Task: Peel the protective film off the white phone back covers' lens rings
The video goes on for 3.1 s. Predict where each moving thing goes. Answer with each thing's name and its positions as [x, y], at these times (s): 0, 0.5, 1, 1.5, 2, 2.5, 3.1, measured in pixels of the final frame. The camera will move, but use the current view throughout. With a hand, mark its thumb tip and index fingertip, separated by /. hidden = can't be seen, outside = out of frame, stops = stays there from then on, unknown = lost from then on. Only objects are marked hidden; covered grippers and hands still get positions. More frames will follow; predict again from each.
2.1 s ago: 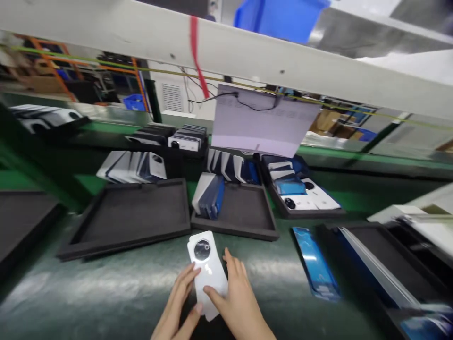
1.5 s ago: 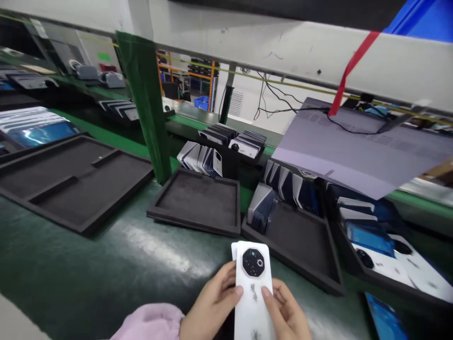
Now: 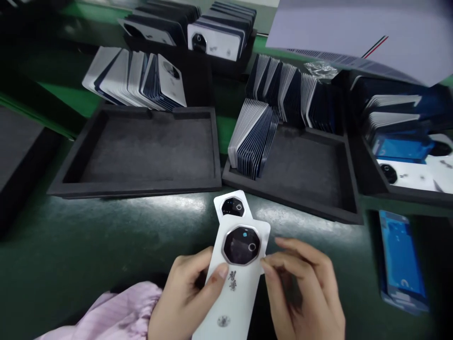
white phone back cover: [233, 281] [244, 273] [247, 277] [238, 298] [232, 302] [225, 294] [229, 286]
left hand: [227, 260]/[226, 287] [237, 283]/[230, 315] [235, 283]/[229, 311] [237, 282]/[232, 309] [223, 264]/[230, 279] [227, 263]/[219, 285] [238, 282]/[237, 242]
right hand: [267, 260]/[263, 256] [268, 255]/[266, 253] [268, 259]/[268, 252] [266, 253]/[263, 254] [259, 258]/[256, 258] [256, 261]/[253, 261] [254, 265]/[251, 279]

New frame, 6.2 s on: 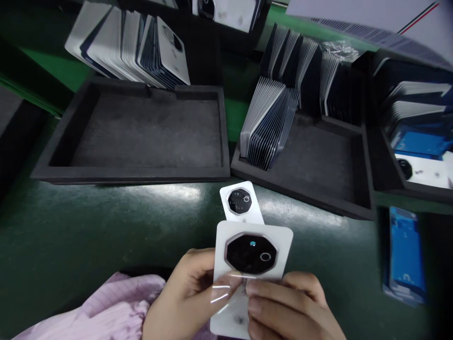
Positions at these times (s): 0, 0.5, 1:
left hand: [248, 274]/[243, 303] [216, 267]/[227, 252] [240, 258]/[243, 302]

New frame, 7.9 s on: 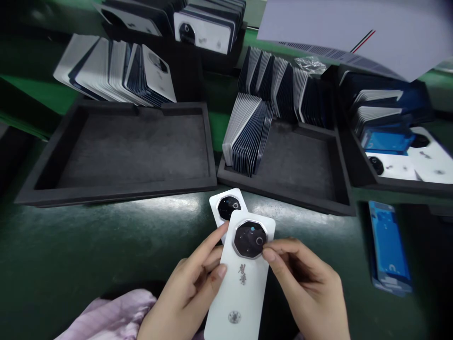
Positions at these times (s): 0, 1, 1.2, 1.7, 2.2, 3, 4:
white phone back cover: [241, 278] [289, 227] [311, 183] [310, 186] stops
white phone back cover: [226, 207] [226, 207] [226, 207] [226, 207] [235, 242] [230, 282] [238, 280]
left hand: [231, 260]/[231, 221] [222, 252]/[232, 230] [224, 251]/[234, 243] [214, 247]/[224, 226] [222, 250]/[219, 218] [230, 268]/[240, 289] [236, 287]/[249, 296]
right hand: [264, 251]/[263, 257] [307, 211]/[290, 211] [322, 173]/[315, 183] [312, 207]/[319, 208] [263, 231]/[253, 213] [251, 255]/[252, 234] [262, 258]/[260, 261]

